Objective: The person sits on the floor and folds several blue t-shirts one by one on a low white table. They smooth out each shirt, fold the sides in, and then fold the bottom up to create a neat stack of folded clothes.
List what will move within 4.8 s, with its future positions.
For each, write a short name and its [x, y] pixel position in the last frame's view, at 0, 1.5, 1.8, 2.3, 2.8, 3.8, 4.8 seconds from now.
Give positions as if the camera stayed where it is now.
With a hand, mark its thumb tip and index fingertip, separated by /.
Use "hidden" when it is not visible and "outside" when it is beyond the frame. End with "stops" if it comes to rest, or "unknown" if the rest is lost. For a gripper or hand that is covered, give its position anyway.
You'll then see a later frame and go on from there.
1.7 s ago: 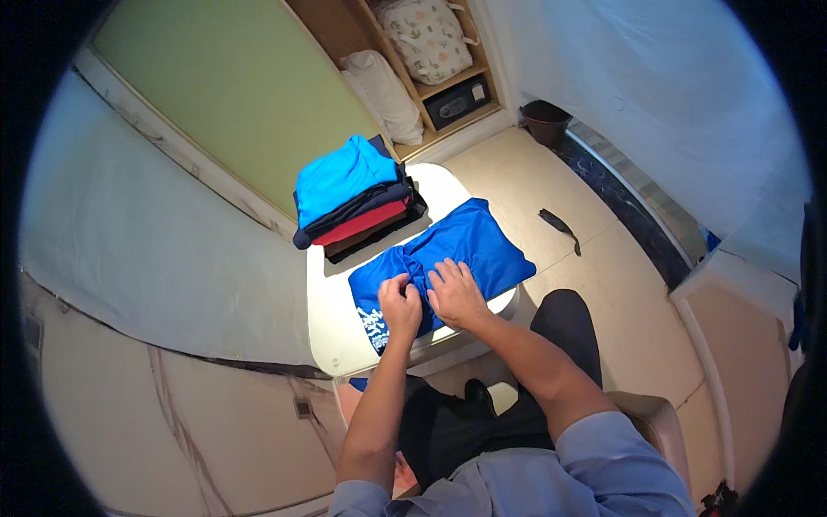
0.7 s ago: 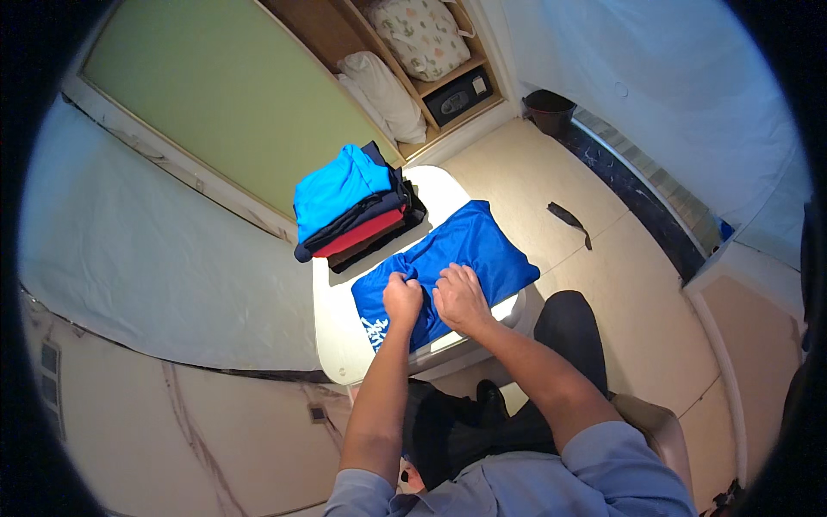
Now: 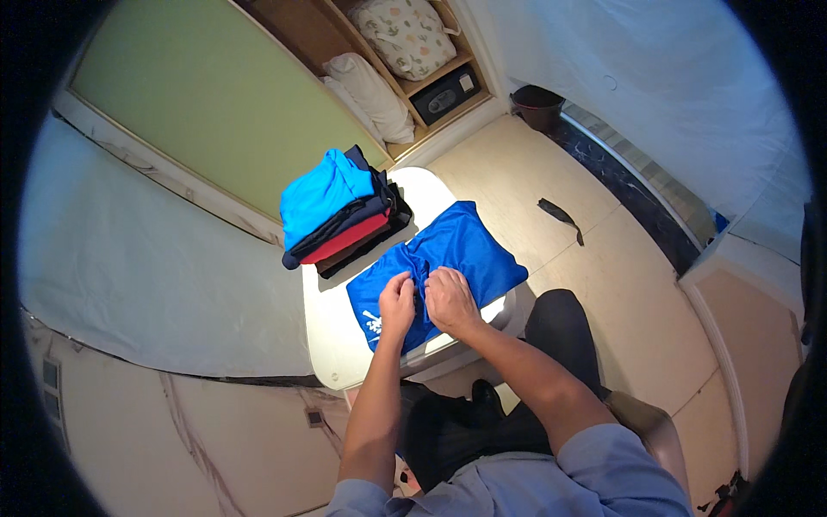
blue t-shirt with white print: [437, 268] [437, 272] [422, 281] [403, 281] [399, 289] [402, 293] [396, 296]
left hand: [411, 281]/[409, 275] [437, 310]/[417, 290] [444, 310]/[424, 287] [448, 320]/[435, 302] [445, 307]/[420, 286] [431, 317]/[413, 300] [417, 345]/[404, 325]
right hand: [430, 290]/[431, 285] [497, 210]/[493, 211] [442, 220]/[444, 214] [396, 323]/[387, 316] [384, 304]/[382, 297] [376, 271]/[381, 269] [442, 323]/[429, 308]

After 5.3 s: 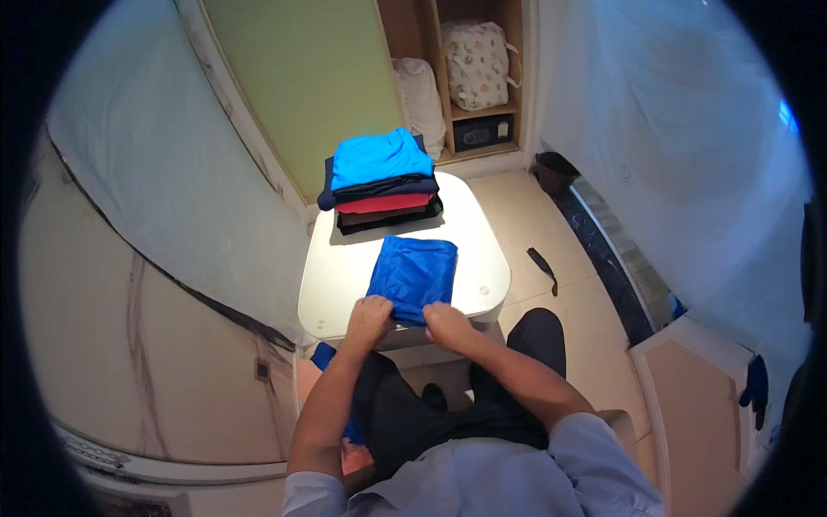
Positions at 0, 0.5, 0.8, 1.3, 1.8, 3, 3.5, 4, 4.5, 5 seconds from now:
left hand: [388, 317]/[388, 311] [405, 333]/[391, 312] [393, 325]/[396, 315] [370, 333]/[367, 325] [396, 295]/[382, 275] [380, 273]/[377, 265] [410, 289]/[393, 265] [408, 321]/[403, 300] [386, 314]/[394, 295] [386, 315]/[394, 299]
right hand: [429, 323]/[429, 318] [452, 277]/[464, 265] [457, 280]/[464, 279] [484, 286]/[482, 282] [420, 294]/[421, 269] [417, 296]/[421, 269] [410, 283]/[421, 256] [414, 283]/[421, 255] [435, 324]/[432, 283] [442, 313]/[432, 287]

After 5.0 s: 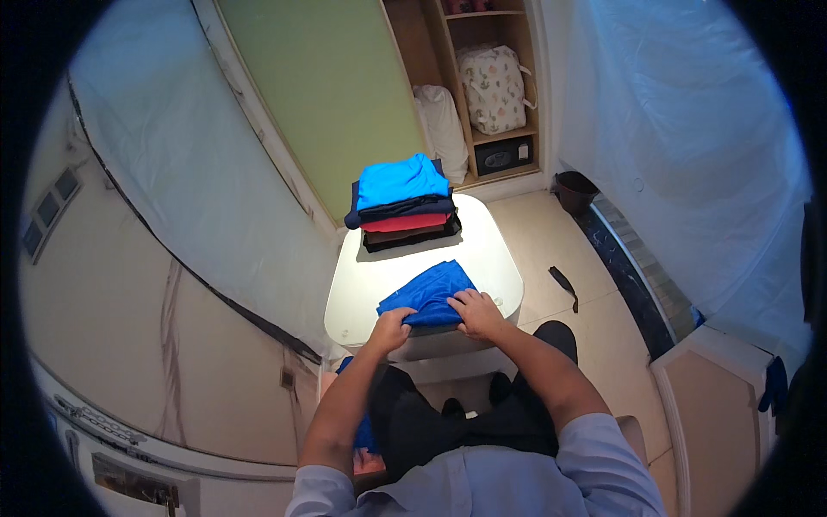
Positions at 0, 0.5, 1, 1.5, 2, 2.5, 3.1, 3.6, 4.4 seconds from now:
blue t-shirt with white print: [429, 293] [431, 321] [429, 318] [388, 158] [397, 180] stops
left hand: [407, 325]/[415, 311] [396, 333]/[406, 323] [380, 297]/[390, 294] [357, 168]/[365, 157] [366, 206]/[373, 192] [360, 237]/[361, 213] [375, 393]/[374, 392] [398, 408]/[391, 406] [374, 378]/[375, 384]
right hand: [460, 325]/[451, 300] [473, 320]/[466, 315] [473, 282]/[468, 283] [427, 152]/[417, 143] [435, 191]/[425, 179] [419, 212]/[415, 187] [374, 348]/[362, 313] [379, 350]/[357, 316] [380, 352]/[355, 316]

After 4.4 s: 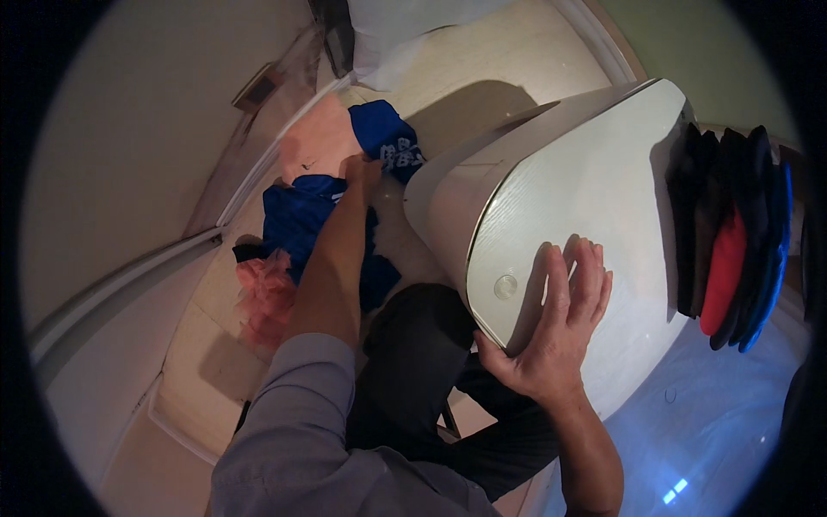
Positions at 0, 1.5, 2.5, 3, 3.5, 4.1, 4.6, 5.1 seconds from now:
blue t-shirt with white characters: [386, 138] outside outside outside [599, 516] outside outside outside
left hand: [383, 160]/[374, 163] [379, 471]/[432, 434] [468, 509]/[477, 512] [551, 483]/[553, 461] [654, 431]/[666, 397] [697, 465]/[713, 435] [620, 457]/[708, 414] unknown
right hand: [490, 329]/[550, 248] [445, 325]/[503, 266] [559, 437]/[566, 430] [646, 460]/[649, 448] [661, 460]/[658, 451] [626, 456]/[635, 445] [639, 461]/[642, 452] [661, 480]/[661, 474]

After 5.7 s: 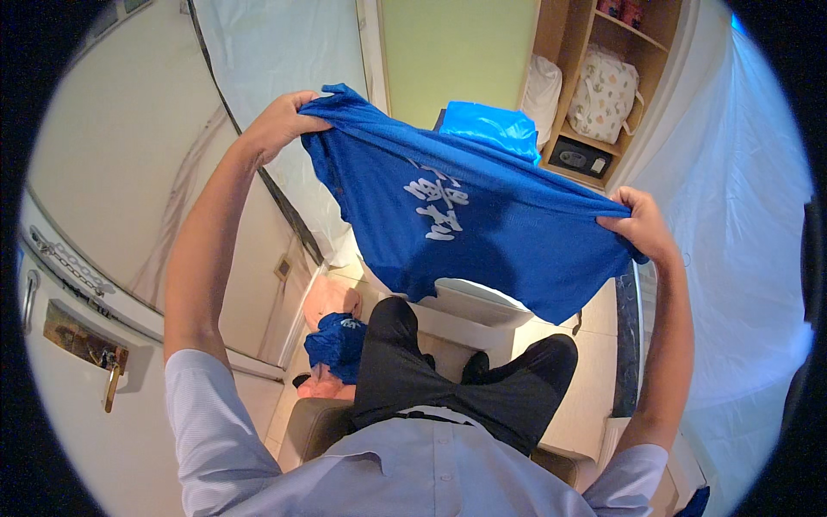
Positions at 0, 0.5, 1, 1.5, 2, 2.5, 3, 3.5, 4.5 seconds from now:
blue t-shirt with white characters: [465, 213] [469, 209] [471, 161] [457, 248] [464, 264] [471, 278] [460, 281] stops
left hand: [331, 124]/[334, 115] [329, 84]/[333, 89] [315, 52]/[320, 47] [343, 242]/[349, 236] [350, 263]/[357, 268] [329, 282]/[330, 279] [334, 308]/[334, 305] [367, 315]/[364, 305] [382, 301]/[376, 297]
right hand: [602, 220]/[612, 215] [618, 189]/[620, 188] [638, 179]/[647, 177] [564, 312]/[566, 305] [560, 337]/[567, 329] [564, 360]/[563, 352] [581, 380]/[579, 373] [578, 384]/[578, 378] [563, 378]/[563, 374]

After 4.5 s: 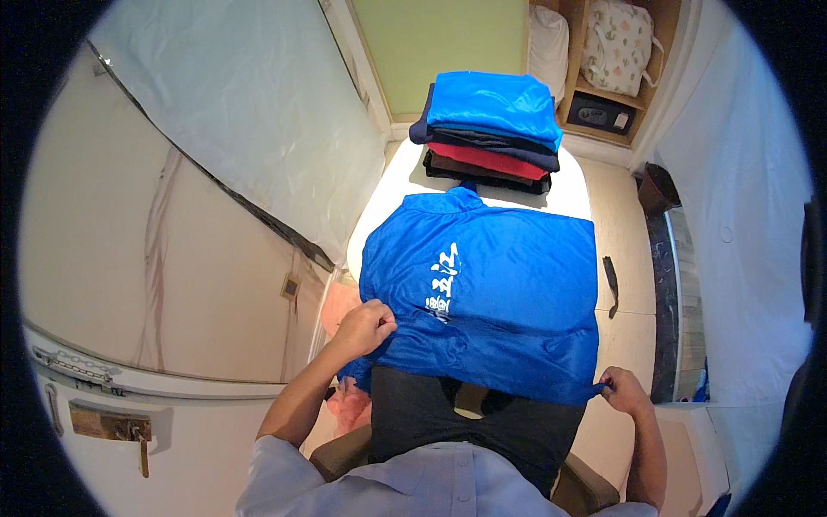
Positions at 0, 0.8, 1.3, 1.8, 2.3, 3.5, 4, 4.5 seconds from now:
blue t-shirt with white characters: [485, 295] [480, 293] [478, 290] [479, 277] [474, 268] [475, 284] [475, 280] [485, 298]
left hand: [394, 327]/[387, 323] [411, 326]/[406, 315] [410, 315]/[411, 312] [418, 240]/[416, 239] [423, 244]/[419, 241] [431, 249]/[421, 241] [423, 254]/[421, 239] [431, 285]/[430, 278]
right hand: [604, 390]/[604, 385] [588, 377]/[594, 366] [544, 366]/[549, 361] [512, 256]/[517, 254] [471, 205]/[478, 200] [440, 236]/[455, 239] [459, 234]/[466, 230] [464, 254]/[464, 252]

